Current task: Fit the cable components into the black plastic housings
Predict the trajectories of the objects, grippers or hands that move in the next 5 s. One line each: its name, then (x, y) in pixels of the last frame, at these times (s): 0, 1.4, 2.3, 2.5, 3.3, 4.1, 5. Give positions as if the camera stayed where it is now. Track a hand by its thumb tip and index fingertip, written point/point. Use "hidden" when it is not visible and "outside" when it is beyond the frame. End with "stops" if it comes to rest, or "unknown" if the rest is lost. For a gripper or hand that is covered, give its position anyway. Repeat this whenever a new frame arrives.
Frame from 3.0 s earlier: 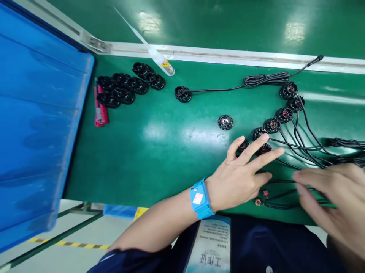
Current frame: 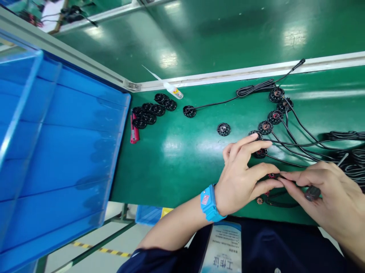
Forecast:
dark-handled screwdriver: (325, 180) (322, 179) (347, 158) (344, 157) (355, 160) (345, 157) (314, 188)
left hand: (284, 188)/(276, 173) (272, 176)/(270, 173) (272, 181)/(270, 180) (274, 186)/(271, 186) (272, 176)/(273, 173) (271, 184)/(269, 183) (273, 186)/(270, 173)
right hand: (287, 179)/(294, 186) (286, 179)/(286, 178) (289, 181)/(282, 177) (288, 182)/(281, 178) (288, 178)/(280, 174) (285, 181)/(276, 177) (288, 181)/(284, 180)

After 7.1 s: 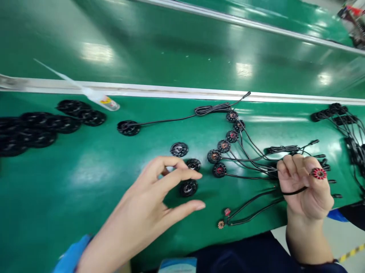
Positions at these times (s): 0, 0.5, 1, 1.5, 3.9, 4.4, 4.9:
round black plastic housing: (188, 187) (188, 187) (204, 198) (216, 197) (218, 187) (220, 194) (220, 183)
black cable with red coil: (319, 174) (278, 184) (247, 192) (221, 199) (219, 187) (221, 195) (220, 183)
dark-handled screwdriver: hidden hidden hidden (271, 175) (255, 200) (261, 205) (281, 175)
left hand: (199, 195)/(199, 179) (183, 207)/(190, 184) (204, 202)/(217, 190) (222, 203)/(231, 176) (223, 196)/(228, 198) (224, 199)/(226, 194) (220, 192)/(223, 194)

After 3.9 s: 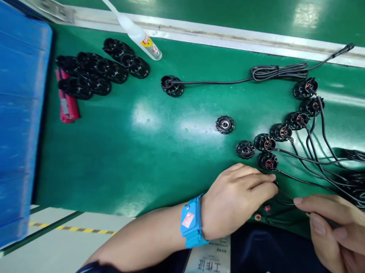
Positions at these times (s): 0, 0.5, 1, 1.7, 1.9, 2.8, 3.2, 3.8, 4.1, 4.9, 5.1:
round black plastic housing: (274, 184) (273, 190) (272, 172) stops
black cable with red coil: (276, 186) (275, 192) (274, 174) stops
black cable with copper coil: (258, 217) (258, 217) (258, 217) (275, 201) (276, 200) (282, 198) (285, 197) (276, 193) (283, 202) (285, 213) (285, 212)
dark-handled screwdriver: (322, 218) (322, 222) outside outside outside outside outside (358, 221) (339, 226) (352, 251) (349, 246)
left hand: (271, 192)/(275, 194) (268, 192)/(272, 189) (267, 185)/(268, 187) (298, 229)/(283, 206) (291, 216)/(284, 206) (305, 236)/(293, 237) (297, 214)/(289, 209) (295, 229)/(283, 202) (298, 232)/(285, 204) (299, 248)/(286, 207) (302, 248)/(285, 215)
right hand: (310, 215)/(298, 205) (306, 220)/(297, 223) (309, 231)/(298, 219) (301, 211)/(300, 208) (301, 210)/(298, 207) (307, 214)/(298, 210) (309, 210)/(299, 204) (310, 207)/(307, 205) (306, 211)/(306, 205) (311, 221)/(309, 235) (307, 220)/(307, 234)

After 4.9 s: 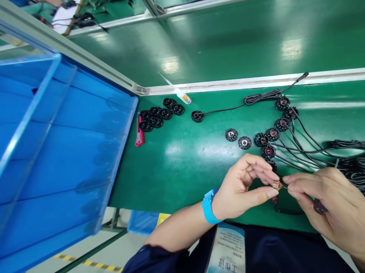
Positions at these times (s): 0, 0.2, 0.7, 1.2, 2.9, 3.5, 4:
round black plastic housing: (245, 143) (245, 143) (245, 143) (245, 143) (247, 177) (257, 189) (260, 186)
black cable with copper coil: (277, 185) (277, 186) (280, 188) (280, 189) hidden (262, 191) (263, 189)
dark-handled screwdriver: (323, 199) (323, 199) (319, 203) (329, 210) hidden (327, 183) (324, 181)
left hand: (282, 199)/(270, 174) (283, 197)/(273, 182) (286, 203)/(275, 188) (285, 201)/(277, 192) (255, 187)/(240, 175) (268, 198)/(263, 181) (269, 194)/(265, 181)
right hand: (296, 188)/(291, 193) (296, 190)/(291, 194) (285, 188)/(279, 175) (292, 193)/(284, 189) unknown

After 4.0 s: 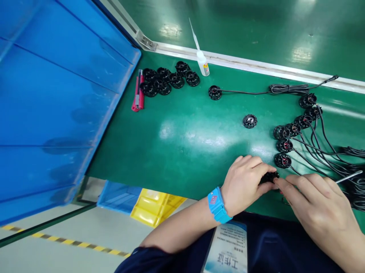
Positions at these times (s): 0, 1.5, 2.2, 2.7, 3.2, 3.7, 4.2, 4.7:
round black plastic housing: (270, 177) (275, 168) (271, 162) (273, 166) (277, 166) (284, 170) stops
black cable with copper coil: (275, 180) (275, 172) (274, 171) (274, 173) (275, 171) (276, 169) (277, 168) hidden
black cable with red coil: (281, 192) (281, 192) (281, 192) (281, 192) (287, 200) (293, 209) (289, 206) (296, 196)
dark-handled screwdriver: (346, 178) (322, 195) (307, 193) (304, 189) (351, 241) (328, 228) (328, 229) (322, 219)
left hand: (277, 186)/(274, 173) (276, 179)/(273, 178) (278, 179)/(271, 175) (278, 180)/(271, 174) (278, 188)/(285, 188) (304, 228)/(300, 211) (308, 220)/(301, 221) (295, 199)/(293, 198)
right hand: (288, 189)/(278, 180) (316, 209)/(311, 192) (295, 200)/(292, 183) (291, 188)/(293, 197) (307, 218)/(310, 211) (306, 217)/(301, 211) (310, 216)/(304, 213) (305, 205)/(302, 201)

